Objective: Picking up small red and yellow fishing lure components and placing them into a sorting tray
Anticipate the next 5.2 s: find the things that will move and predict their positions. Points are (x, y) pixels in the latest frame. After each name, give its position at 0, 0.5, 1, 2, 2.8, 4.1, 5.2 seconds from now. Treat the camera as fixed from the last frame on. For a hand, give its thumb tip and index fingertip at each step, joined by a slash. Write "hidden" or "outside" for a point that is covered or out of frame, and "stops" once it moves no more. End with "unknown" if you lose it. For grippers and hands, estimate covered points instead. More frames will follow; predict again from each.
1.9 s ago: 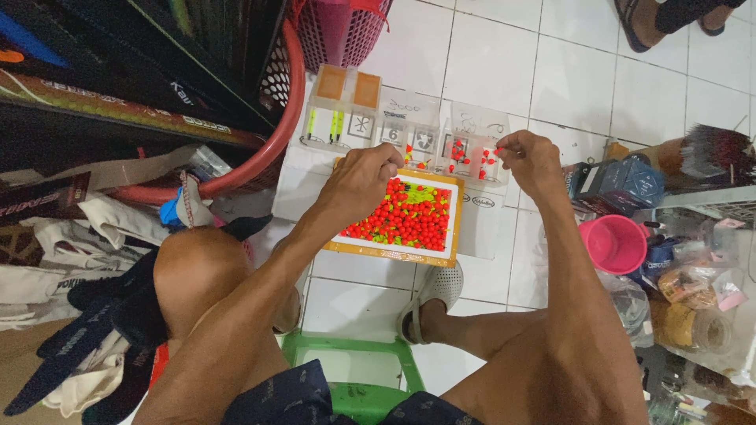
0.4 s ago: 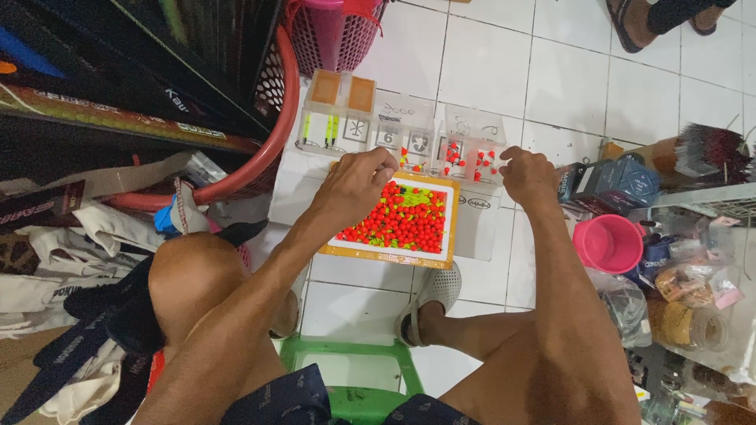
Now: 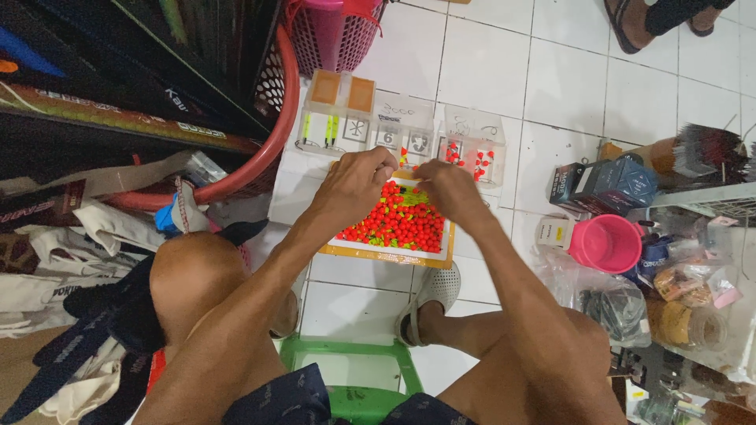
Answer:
small red and white fishing float: hidden hidden hidden (404, 173) (481, 150) hidden hidden
small red and white fishing float: hidden hidden hidden (396, 168) (399, 162) (407, 168) (471, 159)
left hand: (383, 168)/(392, 171) (382, 169)/(389, 172) (379, 168)/(388, 174) (396, 172)/(397, 171) (393, 164)/(401, 160) (401, 164)/(408, 179) (399, 156)/(405, 177)
right hand: (424, 185)/(416, 178) (404, 204)/(394, 190) (401, 190)/(391, 184) (409, 168)/(405, 158) (481, 150)/(478, 139) (409, 177)/(405, 158) (473, 159)/(471, 152)

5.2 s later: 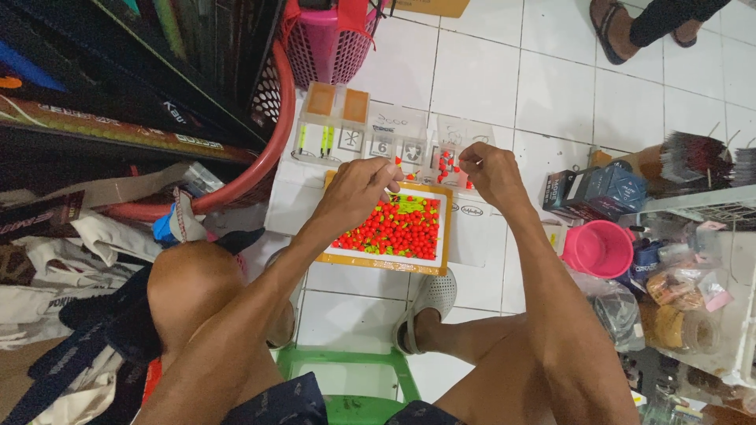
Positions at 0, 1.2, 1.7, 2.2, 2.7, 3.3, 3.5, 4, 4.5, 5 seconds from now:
small red and white fishing float: hidden hidden hidden hidden hidden hidden hidden (391, 186) (397, 163) (460, 147)
left hand: (392, 164)/(398, 184) (362, 218)/(358, 229) (347, 202)/(346, 211) (342, 199)/(343, 205) (342, 201)/(344, 208) (343, 204)/(346, 205) (347, 194)/(351, 197) (372, 166)/(388, 180) (387, 173)/(400, 180) (393, 192)/(404, 202)
right hand: (464, 167)/(463, 160) (424, 207)/(414, 202) (412, 204)/(402, 196) (369, 212)/(361, 202) (375, 213)/(369, 205) (378, 213)/(370, 204) (383, 207)/(376, 195) (388, 192)/(384, 181) (399, 178)/(388, 175) (464, 144)/(458, 141)

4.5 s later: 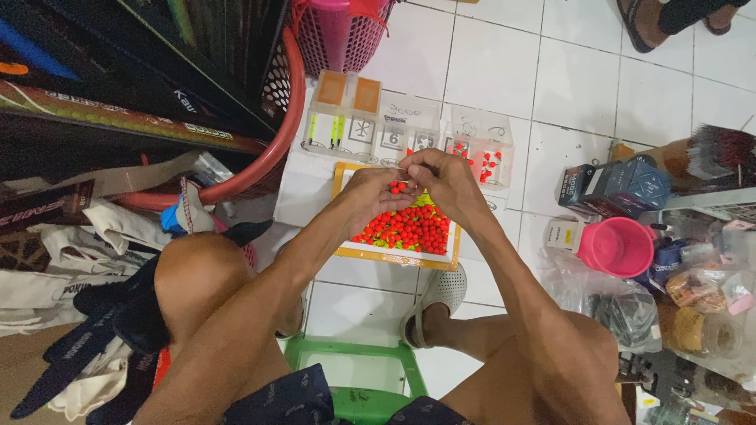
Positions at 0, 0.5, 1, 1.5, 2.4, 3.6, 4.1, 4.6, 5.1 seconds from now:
small red and white fishing float: (409, 155) (476, 139) (484, 154) (485, 162) hidden hidden hidden hidden hidden
small red and white fishing float: (402, 185) hidden hidden hidden hidden (420, 183) (489, 141) (513, 171) hidden
small red and white fishing float: (395, 190) hidden hidden hidden hidden hidden hidden (414, 195) (417, 194)
left hand: (399, 166)/(412, 173) (404, 185)/(416, 195) (403, 197)/(416, 199) (408, 201)/(416, 208) (405, 202)/(419, 200) (412, 171)/(426, 168) (409, 190)/(427, 178) (412, 178)/(429, 179) (415, 175)/(430, 178)
right hand: (411, 171)/(400, 167) (480, 136)/(473, 133) (489, 160)/(480, 151) (488, 157)/(486, 158) (491, 165)/(478, 152) (409, 192)/(412, 188) (489, 150)/(489, 138) (520, 176)/(515, 171) (520, 171)/(513, 162)

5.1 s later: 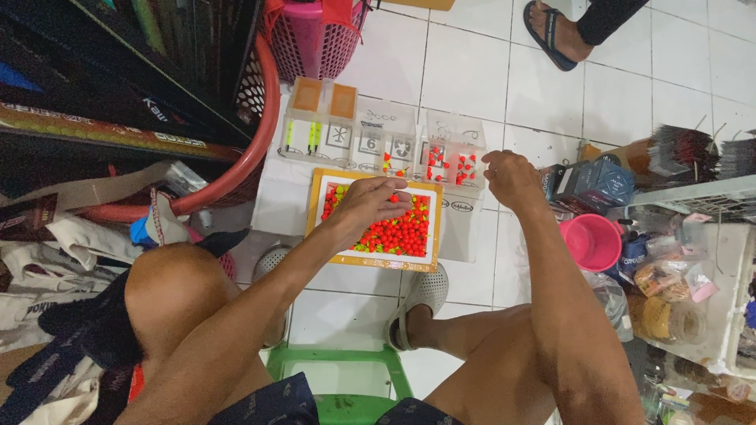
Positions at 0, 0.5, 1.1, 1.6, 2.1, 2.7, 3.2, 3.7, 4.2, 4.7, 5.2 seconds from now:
small red and white fishing float: (393, 198) (398, 198) (409, 183) (422, 172) (454, 160) (453, 169) (452, 166) hidden hidden hidden hidden
small red and white fishing float: hidden hidden hidden (401, 188) hidden hidden hidden hidden (396, 188) (446, 155) (455, 159)
left hand: (391, 181)/(406, 182) (391, 192)/(407, 176) (390, 183)/(403, 179) (398, 183)/(408, 175) (398, 183)/(407, 182) (394, 182)/(403, 183) (390, 183)/(403, 183) (390, 182)/(402, 181) (389, 178)/(392, 179) (416, 239)/(421, 241) (365, 332)/(379, 321)
right hand: (493, 173)/(486, 165) (416, 202)/(409, 196) (412, 190)/(406, 182) (421, 179)/(418, 171) (456, 167)/(455, 157) (460, 173)/(454, 165) (460, 168)/(454, 162) (460, 162)/(454, 155) (403, 192)/(402, 189) (449, 163)/(448, 153) (459, 164)/(459, 159)

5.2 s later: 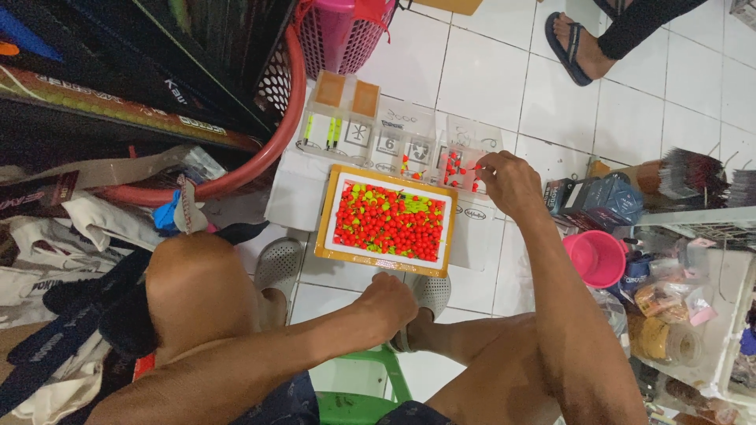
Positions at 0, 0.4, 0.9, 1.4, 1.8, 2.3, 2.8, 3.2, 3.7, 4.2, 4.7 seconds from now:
small red and white fishing float: hidden hidden hidden hidden hidden (384, 192) (471, 159) (480, 170) (476, 174) hidden hidden
left hand: (373, 332)/(388, 322) (373, 339)/(387, 328) (377, 339)/(389, 327) (377, 340)/(399, 316) (378, 344)/(402, 318) (379, 346)/(398, 316) (375, 341)/(394, 320) (376, 338)/(388, 322) (375, 343)/(392, 319) (374, 336)/(383, 331) (377, 346)/(395, 319)
right hand: (481, 171)/(481, 167) (481, 168)/(482, 169) (460, 172)/(457, 165) (396, 198)/(396, 200) (389, 199)/(391, 198) (384, 198)/(384, 192) (471, 160)/(468, 157) (489, 175)/(481, 170) (480, 174)/(478, 170) (435, 216)/(433, 215) (410, 218)/(409, 213)

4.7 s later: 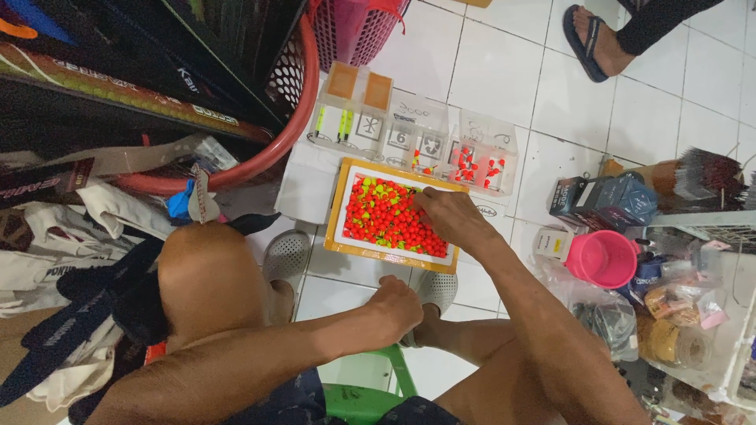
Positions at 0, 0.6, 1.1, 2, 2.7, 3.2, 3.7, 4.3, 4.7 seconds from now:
small red and white fishing float: hidden (430, 196) (414, 194) (489, 155) (494, 165) hidden hidden hidden hidden
left hand: (385, 340)/(402, 314) (381, 339)/(396, 323) (384, 335)/(396, 320) (382, 338)/(399, 314) (383, 316)/(393, 318) (385, 316)/(394, 319) (395, 313)/(399, 316) (389, 316)/(397, 318) (388, 317)/(395, 320)
right hand: (421, 213)/(421, 208) (430, 198)/(425, 198) (416, 187)/(407, 195) (493, 150)/(483, 150) (503, 165)/(497, 155) (421, 207)/(412, 203) (402, 227)/(400, 224) (408, 197)/(405, 188) (414, 184)/(401, 173)

